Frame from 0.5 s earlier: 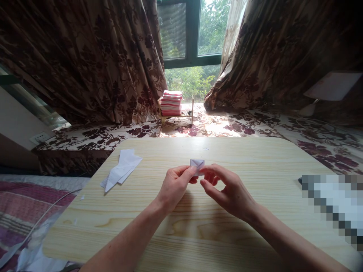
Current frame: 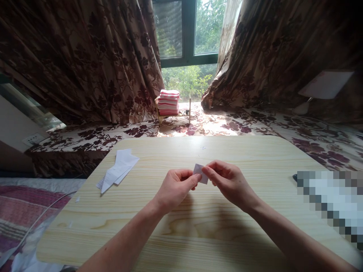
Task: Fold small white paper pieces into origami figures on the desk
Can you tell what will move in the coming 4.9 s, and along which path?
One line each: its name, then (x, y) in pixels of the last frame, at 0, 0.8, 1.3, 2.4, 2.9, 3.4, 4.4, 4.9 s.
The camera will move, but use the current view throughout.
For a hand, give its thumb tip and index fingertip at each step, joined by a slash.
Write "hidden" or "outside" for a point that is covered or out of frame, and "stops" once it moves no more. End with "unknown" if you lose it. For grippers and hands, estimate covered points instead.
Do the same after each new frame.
left hand: (201, 176)/(197, 189) (195, 166)/(192, 182) (196, 167)/(193, 183) (196, 171)/(191, 186) (199, 174)/(198, 185) (196, 171)/(190, 185) (195, 172)/(198, 182) (195, 170)/(198, 180)
right hand: (203, 168)/(205, 178) (202, 167)/(206, 184) (202, 166)/(211, 183) (212, 158)/(214, 179) (203, 170)/(211, 186) (204, 168)/(210, 184) (198, 176)/(204, 188) (199, 173)/(204, 186)

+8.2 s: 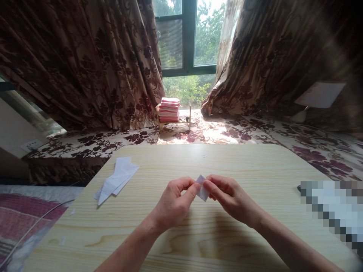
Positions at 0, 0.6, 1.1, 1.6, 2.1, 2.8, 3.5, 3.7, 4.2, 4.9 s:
small folded white origami paper: (202, 188) (201, 186) (209, 197) (205, 188) (204, 187) (202, 185) (202, 179) (202, 181) (204, 188) (204, 195)
left hand: (201, 185)/(203, 199) (199, 184)/(199, 199) (206, 193)/(202, 208) (201, 187)/(204, 200) (201, 186)/(197, 201) (198, 183)/(198, 195) (199, 181)/(198, 194) (199, 183)/(200, 193) (204, 187)/(199, 201) (202, 188)/(204, 199)
right hand: (203, 182)/(210, 198) (205, 181)/(215, 198) (207, 179)/(216, 195) (211, 176)/(215, 196) (207, 183)/(213, 199) (209, 179)/(217, 196) (201, 186)/(208, 200) (205, 184)/(211, 201) (208, 183)/(215, 197) (207, 188)/(212, 201)

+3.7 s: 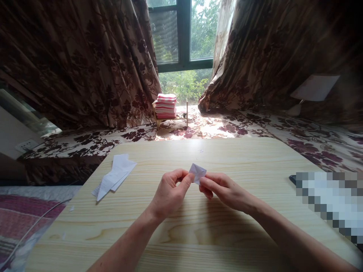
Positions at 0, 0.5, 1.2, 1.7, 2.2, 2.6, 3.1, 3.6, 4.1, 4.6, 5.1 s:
small folded white origami paper: (197, 174) (199, 180) (199, 187) (203, 191) (206, 190) (201, 182) (200, 181) (200, 170) (196, 176) (193, 181) (193, 185)
left hand: (194, 175)/(195, 186) (198, 179)/(194, 193) (196, 180)/(199, 191) (200, 187)/(199, 200) (202, 187)/(199, 199) (199, 180)/(197, 193) (196, 179)/(191, 193) (191, 139)/(195, 147) (195, 176)/(193, 188) (188, 170)/(194, 175) (193, 177)/(197, 172)
right hand: (200, 176)/(206, 193) (203, 175)/(210, 188) (202, 180)/(207, 192) (200, 180)/(204, 188) (201, 173)/(209, 186) (200, 176)/(211, 191) (202, 176)/(210, 191) (206, 168)/(213, 184) (202, 172)/(209, 187) (201, 176)/(210, 192) (199, 179)/(209, 194)

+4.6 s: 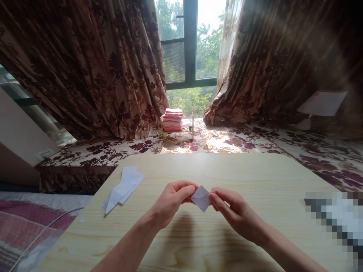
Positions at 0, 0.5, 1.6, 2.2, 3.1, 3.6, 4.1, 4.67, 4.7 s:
small folded white origami paper: (201, 199) (201, 203) (199, 198) (198, 195) (199, 198) (198, 197) (201, 187) stops
left hand: (197, 187)/(203, 193) (202, 195)/(205, 190) (201, 187)/(201, 191) (198, 187)/(199, 188) (200, 188)/(198, 186) (198, 187)/(192, 186) (201, 195)/(200, 184) stops
right hand: (209, 195)/(219, 211) (208, 197)/(218, 214) (205, 198)/(204, 205) (203, 199)/(201, 206) (206, 200)/(206, 207) (204, 198)/(206, 208) (207, 189)/(207, 197) (206, 193)/(205, 200) (206, 193)/(205, 200)

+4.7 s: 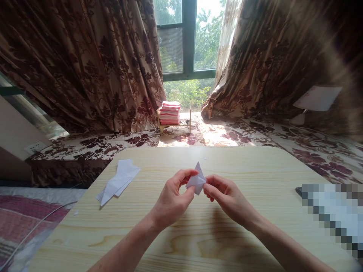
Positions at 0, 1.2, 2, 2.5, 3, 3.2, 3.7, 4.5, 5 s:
small folded white origami paper: (197, 180) (196, 183) (197, 183) (196, 185) (196, 185) (195, 186) (196, 187) (195, 189) (196, 190)
left hand: (197, 187)/(199, 174) (196, 177)/(198, 185) (196, 178)/(201, 187) (196, 178)/(200, 189) (195, 177)/(198, 189) (194, 177)/(199, 187) (195, 178)/(197, 190) stops
right hand: (203, 184)/(201, 190) (203, 185)/(201, 191) (199, 188)/(201, 196) (202, 187)/(204, 200) (202, 186)/(198, 192) (203, 187)/(198, 192) (203, 184)/(201, 193) (201, 186)/(198, 192) (201, 188)/(198, 191)

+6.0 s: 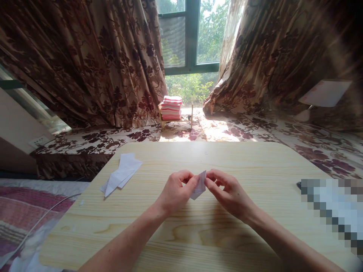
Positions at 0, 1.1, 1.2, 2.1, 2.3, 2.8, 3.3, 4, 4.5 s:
small folded white origami paper: (199, 186) (204, 176) (204, 176) (202, 174) (201, 175) (202, 174) (200, 179) (193, 172) (191, 169)
left hand: (200, 177)/(197, 189) (198, 180)/(203, 171) (199, 178)/(202, 171) (199, 172)/(201, 178) (201, 173)/(201, 178) (200, 172)/(202, 177) (200, 172)/(206, 181) (195, 168)/(199, 173) (193, 166)/(197, 172)
right hand: (204, 180)/(203, 187) (209, 176)/(211, 183) (208, 175)/(211, 183) (208, 171)/(211, 183) (211, 169)/(213, 183) (204, 179)/(204, 185) (200, 183)/(200, 190) (202, 181)/(199, 174) (205, 183)/(201, 184)

